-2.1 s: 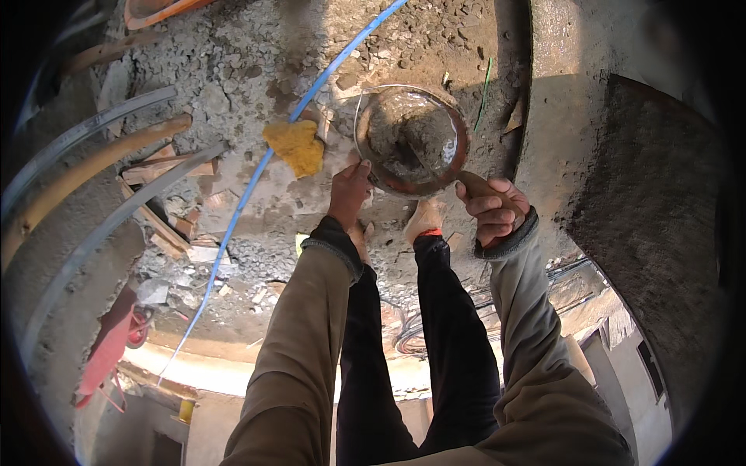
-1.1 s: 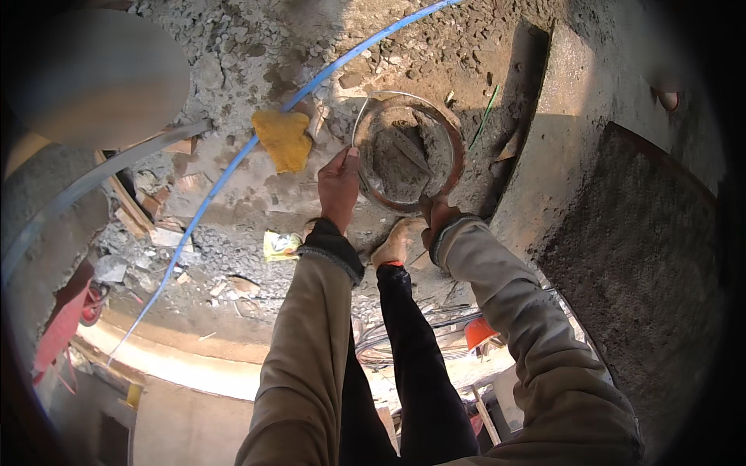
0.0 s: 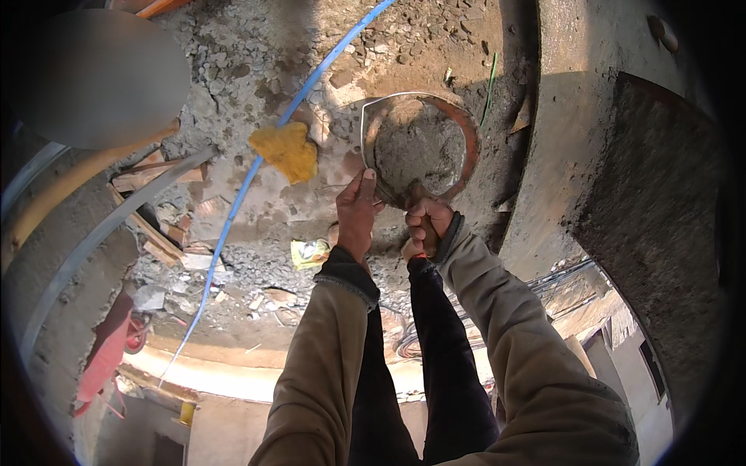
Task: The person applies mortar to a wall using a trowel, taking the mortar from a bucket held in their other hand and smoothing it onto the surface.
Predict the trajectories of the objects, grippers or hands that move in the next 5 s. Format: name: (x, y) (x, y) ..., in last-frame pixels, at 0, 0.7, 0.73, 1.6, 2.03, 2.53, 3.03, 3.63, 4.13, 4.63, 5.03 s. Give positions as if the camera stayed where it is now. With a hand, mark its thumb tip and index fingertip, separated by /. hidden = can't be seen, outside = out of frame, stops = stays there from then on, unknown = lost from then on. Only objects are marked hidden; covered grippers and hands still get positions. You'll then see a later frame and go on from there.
wooden-handled trowel: (416, 189) (481, 178) (476, 175) (426, 254) (609, 252) (482, 182) (448, 193) (548, 274) (529, 240) (439, 199) (450, 199)
yellow sponge: (287, 150) (287, 150) (287, 150) (287, 150) (287, 150) (287, 150) (287, 150) (287, 150) (287, 150) (299, 171) (224, 30)
left hand: (371, 170)/(374, 166) (351, 148)/(357, 143) (360, 151)/(366, 145) (306, 211)/(301, 197) (291, 240)/(282, 227) (349, 149)/(343, 146) (366, 174)/(374, 170) (311, 205)/(311, 202) (316, 173)/(303, 177) (296, 189)/(296, 195) (185, 76)/(179, 95)
right hand: (416, 204)/(404, 205) (488, 207)/(497, 195) (476, 206)/(484, 194) (435, 303)/(445, 282) (595, 286)/(595, 284) (486, 230)/(490, 207) (453, 218)/(460, 205) (558, 279)/(554, 275) (550, 282)/(550, 272) (453, 242)/(459, 229) (463, 240)/(469, 229)

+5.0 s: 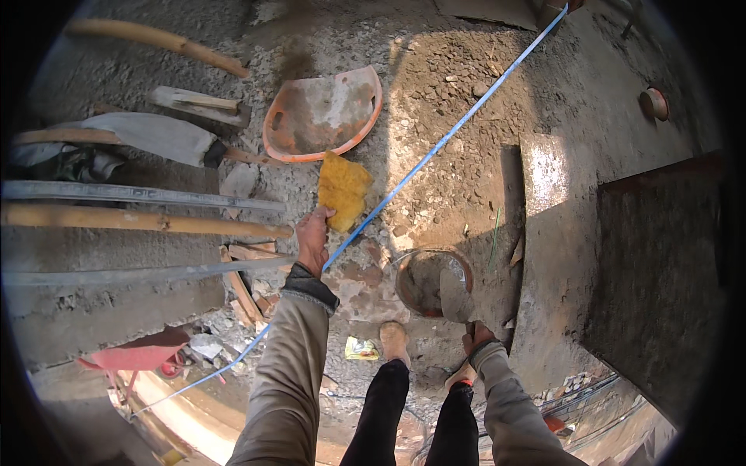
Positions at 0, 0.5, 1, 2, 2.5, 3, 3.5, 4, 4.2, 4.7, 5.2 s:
mortar-coated orange bucket: (434, 282) (436, 281) (444, 283) (472, 321) (498, 382) (499, 405) (549, 460) (538, 461) (511, 454) outside outside
wooden-handled trowel: (459, 308) (452, 292) (457, 314) (534, 354) (498, 394) (653, 381) (526, 436) (528, 454) (524, 465) (611, 464) outside
yellow sponge: (343, 190) (327, 116) stops
left hand: (328, 211)/(324, 219) (415, 290)/(404, 283) (411, 306)/(407, 296) (428, 336)/(433, 322) (438, 387)/(444, 370) (435, 410)/(441, 390) (498, 451)/(512, 437) (476, 457)/(486, 445) (446, 452)/(455, 440) outside/(475, 456) outside
right hand: (466, 335)/(472, 329) (450, 312)/(462, 292) (460, 332)/(463, 322) (545, 384)/(552, 369) (490, 421)/(502, 406) (631, 406)/(632, 403) (512, 454)/(522, 439) outside/(530, 462) outside outside outside

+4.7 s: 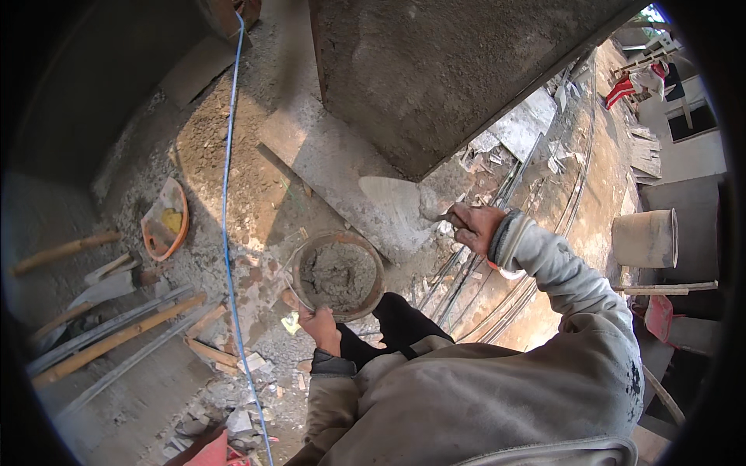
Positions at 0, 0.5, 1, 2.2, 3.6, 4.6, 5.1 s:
mortar-coated orange bucket: (337, 275) (360, 258) (347, 261) (362, 244) (368, 259) (368, 256) (387, 249)
wooden-handled trowel: (420, 210) (389, 277) (385, 268) (394, 256) (393, 271) (454, 209) (409, 255)
left hand: (325, 308)/(316, 291) (337, 289)/(327, 267) (332, 298)/(323, 282) (339, 283)/(328, 261) (343, 292)/(333, 266) (345, 289)/(331, 262) (366, 282)/(342, 242)
right hand: (460, 227)/(456, 210) (404, 292)/(403, 277) (413, 281)/(405, 267) (410, 277)/(410, 262) (404, 296)/(400, 278) (506, 216)/(499, 196) (424, 273)/(423, 257)

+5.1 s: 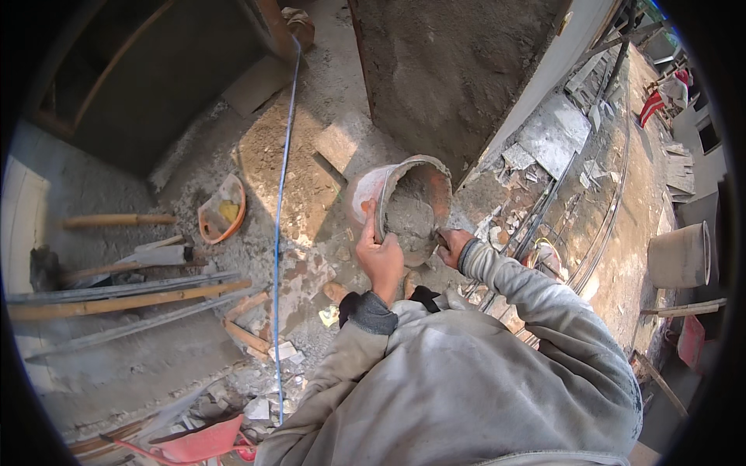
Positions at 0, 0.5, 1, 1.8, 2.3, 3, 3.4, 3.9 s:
mortar-coated orange bucket: (408, 210) (406, 207) (409, 216) (426, 191) (410, 191) (431, 188) (412, 194) (322, 191)
wooden-handled trowel: (432, 233) (440, 218) (506, 65) (458, 176) (433, 216) (549, 17) (493, 107) (356, 176)
left hand: (390, 236)/(373, 202) (383, 239)/(373, 221) (389, 247)/(381, 232) (401, 220)/(386, 190) (389, 226)/(369, 197) (403, 221)/(398, 205) (385, 216)/(372, 201) (294, 176)/(295, 162)
right hand: (445, 248)/(444, 236) (464, 239)/(470, 227) (552, 78)/(548, 80) (474, 216)/(469, 199) (452, 235)/(451, 225) (598, 29)/(588, 27) (544, 134)/(544, 129) (358, 207)/(359, 199)

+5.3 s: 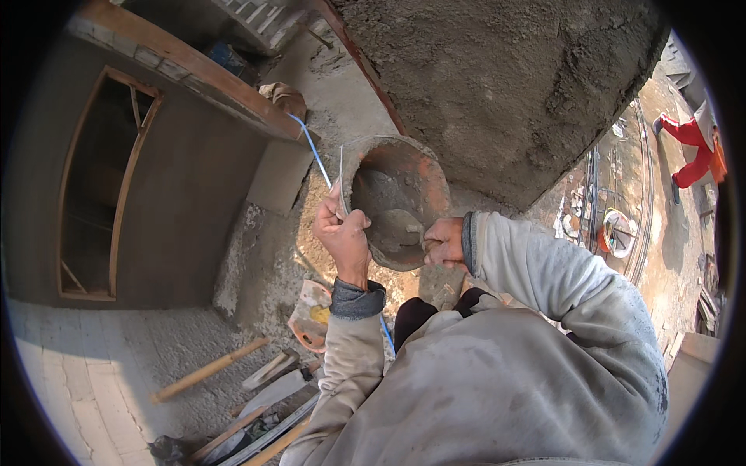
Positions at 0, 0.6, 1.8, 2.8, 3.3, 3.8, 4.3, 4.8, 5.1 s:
mortar-coated orange bucket: (396, 203) (392, 153) (356, 141) (346, 168) (348, 166) (354, 166) (361, 168) (365, 168) (354, 172)
wooden-handled trowel: (411, 235) (394, 193) (678, 128) hidden hidden (481, 115) (585, 91) hidden (588, 197)
left hand: (355, 210)/(343, 212) (370, 152)/(357, 146) (324, 130)/(326, 125) (322, 177)/(315, 169) (324, 176)/(318, 167) (323, 166)/(320, 164) (328, 172)/(326, 160) (332, 174)/(330, 162) (319, 166)/(317, 162)
right hand: (439, 247)/(441, 243) (404, 212)/(396, 214) (641, 81)/(666, 106) unknown

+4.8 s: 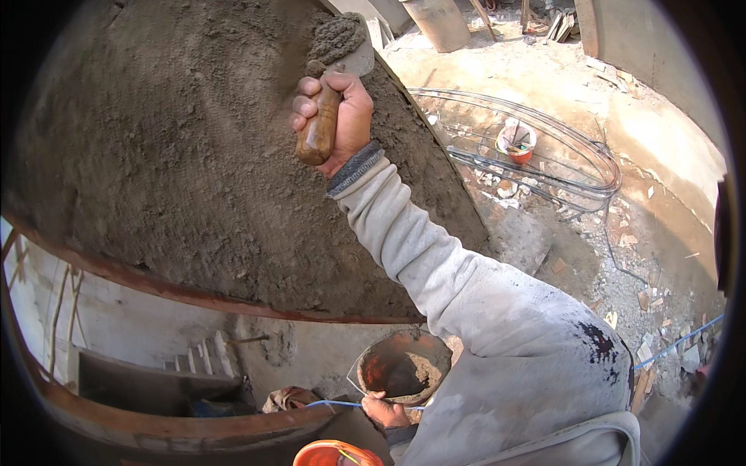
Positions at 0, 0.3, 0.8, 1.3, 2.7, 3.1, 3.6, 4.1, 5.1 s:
mortar-coated orange bucket: (403, 367) (402, 379) (403, 385) (413, 372) (385, 388) (385, 388) (388, 384) (406, 355) (410, 297)
wooden-handled trowel: (335, 70) (487, 174) (436, 203) (429, 167) (438, 194) (351, 150) (544, 201) (426, 325) (428, 330)
left hand: (394, 397)/(382, 394) (379, 406)/(374, 405) (374, 407)/(370, 403) (384, 400)/(381, 388) (358, 412)/(351, 412) (363, 414)/(358, 412) (366, 401)/(355, 405) (382, 363)/(372, 366) (383, 328)/(368, 332)
right hand: (335, 75)/(327, 81) (454, 195)/(455, 187) (439, 230)/(444, 209) (406, 164)/(406, 168) (420, 194)/(418, 197) (336, 151)/(333, 151) (464, 181)/(477, 178) (445, 350)/(450, 343) (443, 331)/(448, 337)

